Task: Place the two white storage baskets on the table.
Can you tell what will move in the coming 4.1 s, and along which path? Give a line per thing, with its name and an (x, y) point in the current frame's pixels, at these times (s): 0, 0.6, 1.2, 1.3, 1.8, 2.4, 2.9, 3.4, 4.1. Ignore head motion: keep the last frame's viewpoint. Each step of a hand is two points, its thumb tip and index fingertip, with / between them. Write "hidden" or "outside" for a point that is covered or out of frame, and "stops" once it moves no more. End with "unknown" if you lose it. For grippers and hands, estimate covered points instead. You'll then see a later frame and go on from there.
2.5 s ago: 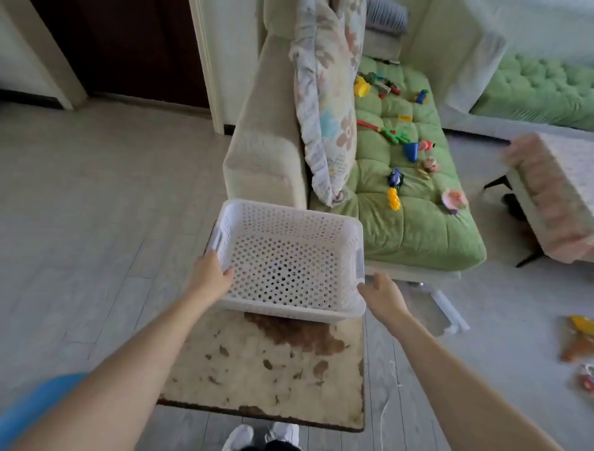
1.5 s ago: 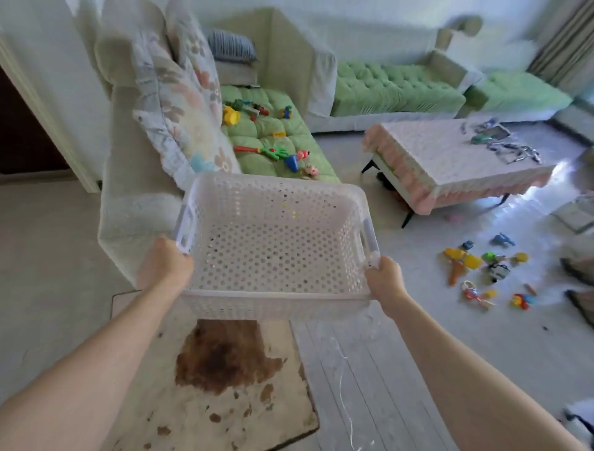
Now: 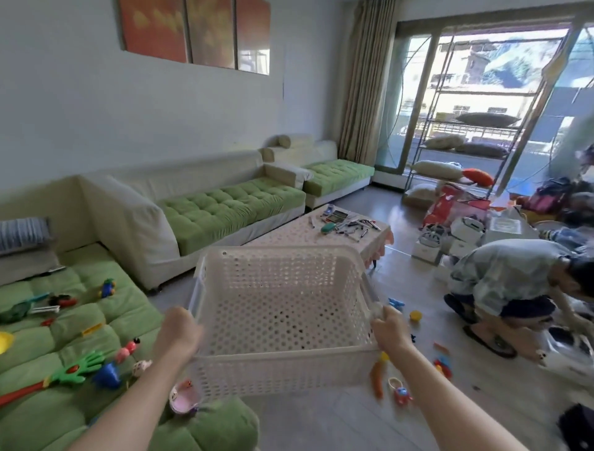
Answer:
white basket with grey handles: (283, 312) (328, 245) (325, 224) (322, 222) (312, 215) (304, 236) (304, 240) (303, 248) (301, 249)
large white perforated basket: (283, 379) (330, 280) (330, 248) (326, 244) (315, 231) hidden hidden hidden hidden
left hand: (192, 319)/(183, 323) (273, 248)/(265, 248) (283, 231)/(274, 231) (282, 228)/(276, 229) (278, 219)/(272, 218) (275, 242)/(269, 243) (285, 242)/(280, 242) (309, 254)/(309, 256) (284, 258)/(274, 258)
right hand: (374, 312)/(369, 321) (389, 256)/(389, 255) (369, 228)/(370, 229) (363, 227)/(364, 227) (348, 224)/(347, 223) (333, 243)/(335, 241) (330, 245)/(333, 245) (308, 236)/(306, 236) (319, 247)/(321, 242)

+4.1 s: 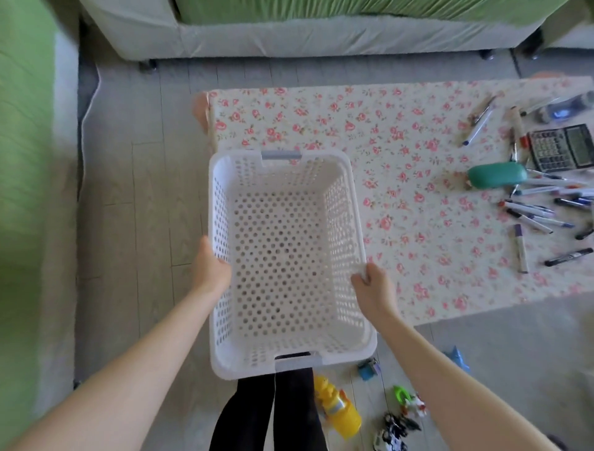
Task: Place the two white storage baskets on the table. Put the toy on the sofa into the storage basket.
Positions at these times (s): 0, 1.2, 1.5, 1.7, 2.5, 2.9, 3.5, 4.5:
white basket with grey handles: (288, 262) (447, 246) (433, 240) (440, 239) (442, 240) (442, 240) hidden hidden
large white perforated basket: hidden (302, 247) (302, 247) (302, 247) (287, 260) (251, 242) outside outside
left hand: (215, 258)/(200, 230) (385, 233)/(371, 224) (378, 234)/(365, 225) (387, 226)/(373, 209) (219, 272)/(221, 256) (161, 267)/(157, 240) outside outside
right hand: (359, 278)/(369, 283) (504, 251)/(503, 261) (487, 252)/(488, 260) (493, 245)/(498, 234) (364, 272)/(356, 260) (355, 234)/(342, 219) outside outside

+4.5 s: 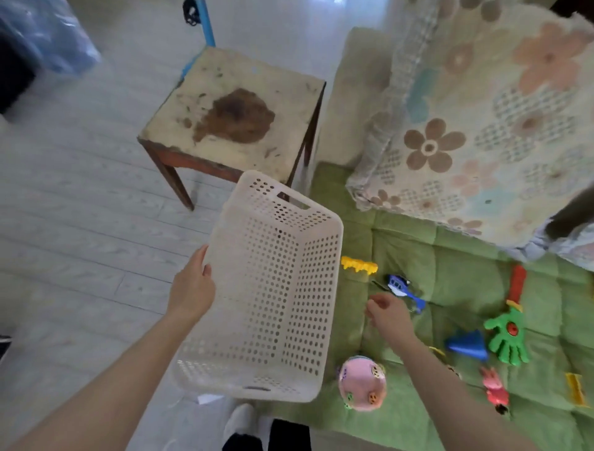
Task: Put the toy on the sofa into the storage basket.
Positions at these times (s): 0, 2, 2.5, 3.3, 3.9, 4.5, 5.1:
large white perforated basket: (265, 293) (339, 237) (344, 236) (310, 274) (321, 279) (375, 287) (404, 281)
blue toy helicopter: (402, 289) (395, 291) (381, 278) (341, 319) stops
pink toy tambourine: (362, 383) (362, 383) (362, 383) (362, 385) (383, 340) (301, 327) (301, 327)
pink round-headed cartoon figure: (453, 372) (453, 372) (453, 372) (453, 372) (453, 372) (453, 372) (432, 379)
left hand: (205, 262)/(206, 246) (308, 214)/(306, 199) (309, 218)/(308, 202) (269, 253)/(272, 238) (281, 259)/(283, 240) (327, 263)/(328, 249) (360, 264)/(357, 248)
right hand: (369, 303)/(368, 298) (387, 277)/(389, 280) (388, 280)/(389, 276) (369, 392)/(369, 407) (382, 348)/(380, 349) (394, 326)/(390, 323) (427, 370)/(438, 380)

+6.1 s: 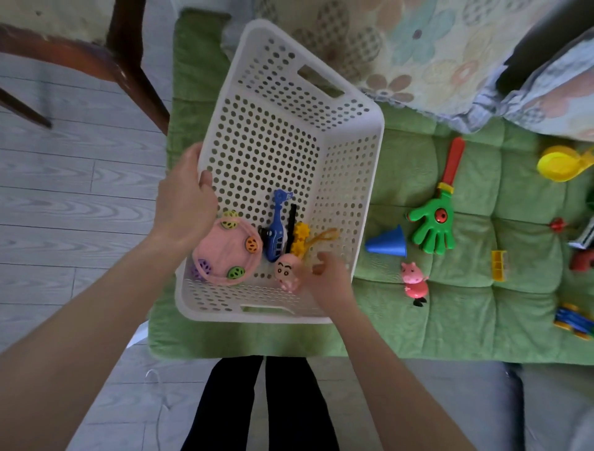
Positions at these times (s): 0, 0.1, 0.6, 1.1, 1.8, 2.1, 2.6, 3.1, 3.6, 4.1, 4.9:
large white perforated basket: (281, 181) (292, 180) (325, 179) (331, 175) (353, 205) (358, 210) (369, 214) (400, 200) (403, 208) (484, 224) (513, 207)
pink round-headed cartoon figure: (289, 272) (311, 292) stops
blue toy funnel: (389, 243) (389, 243) (408, 234) (331, 198) (364, 211) stops
pink pig figure in red dress: (415, 284) (415, 284) hidden hidden (424, 275) (405, 204) (389, 168) stops
green hand-shaped clapper: (439, 211) (439, 211) (439, 211) (439, 211) (439, 211) (439, 211) (439, 211) (448, 208) (421, 211) (412, 239) (430, 214)
small yellow rectangular toy: (498, 265) (498, 265) (498, 265) (498, 265) (498, 265) (498, 265) (498, 265) (498, 265) (498, 265) (498, 265) (514, 245)
left hand: (202, 165)/(202, 138) (213, 159)/(216, 135) (259, 161)/(253, 135) (268, 162)/(260, 137) (292, 193)/(285, 171) (298, 191)/(294, 166) (308, 199)/(301, 171) (348, 197)/(336, 169) (352, 200)/(339, 176) (436, 200)/(423, 180) (484, 195)/(467, 171)
right hand: (298, 263)/(309, 257) (364, 242)/(360, 240) (416, 243)/(407, 247) (359, 196)/(353, 185) (413, 274)/(421, 285) (398, 203)/(395, 214) (474, 213)/(466, 210) (487, 229)/(442, 241) (446, 262)/(431, 263) (443, 288)/(442, 288) (544, 246)/(542, 249)

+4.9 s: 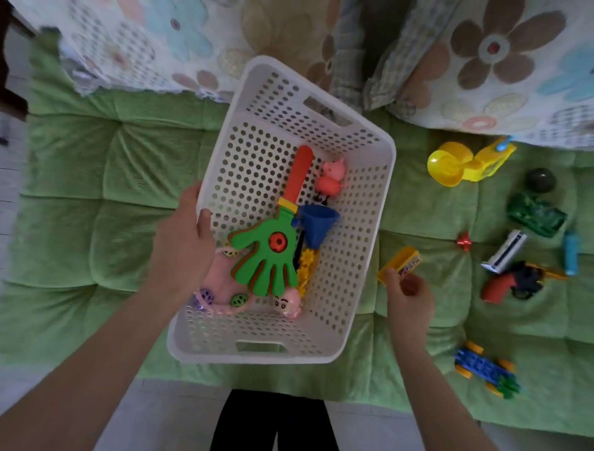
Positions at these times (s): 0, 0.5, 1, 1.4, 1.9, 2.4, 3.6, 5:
large white perforated basket: (281, 219) (328, 196) (369, 194) (363, 200) (399, 265) (418, 227) (447, 266) (451, 260)
small yellow rectangular toy: (400, 265) (359, 258) stops
yellow toy toilet: (466, 163) (466, 163) (474, 161) (478, 182) (338, 210) (365, 210) stops
left hand: (204, 204)/(200, 177) (242, 178)/(240, 155) (300, 183)/(293, 153) (297, 183)/(288, 156) (331, 224)/(328, 198) (358, 193)/(349, 173) (384, 231)/(375, 210) (386, 232)/(379, 200)
right hand: (389, 269)/(394, 272) (429, 233)/(418, 239) (469, 143)/(461, 168) (486, 182)/(492, 179) (377, 216)/(369, 223) (525, 252)/(519, 256) (522, 305)/(520, 312) (528, 269)/(518, 270)

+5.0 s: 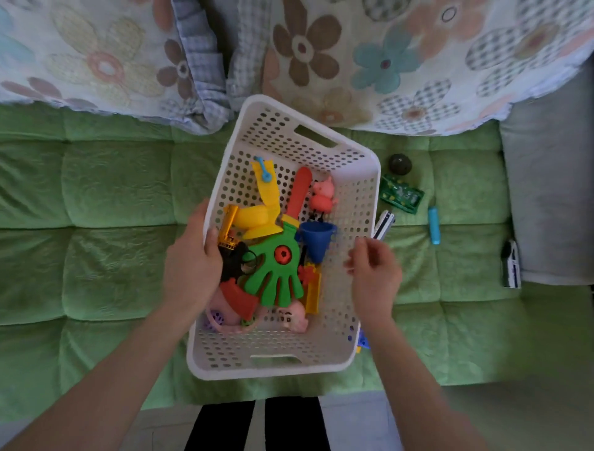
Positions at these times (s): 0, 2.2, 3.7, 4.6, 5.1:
large white perforated basket: (286, 242) (284, 251) (329, 241) (321, 242) (315, 240)
blue toy car with yellow wheels: (362, 341) (378, 338) (354, 274) stops
green toy tank: (401, 194) (401, 194) (402, 192) (339, 194) (339, 194)
left hand: (215, 223)/(212, 194) (215, 233)/(214, 201) (265, 236)/(260, 208) (263, 233)/(254, 213) (251, 235)/(242, 218)
right hand: (357, 241)/(352, 242) (381, 337)/(394, 343) (416, 195)/(417, 200) (406, 193)/(397, 198) (386, 170)/(403, 156)

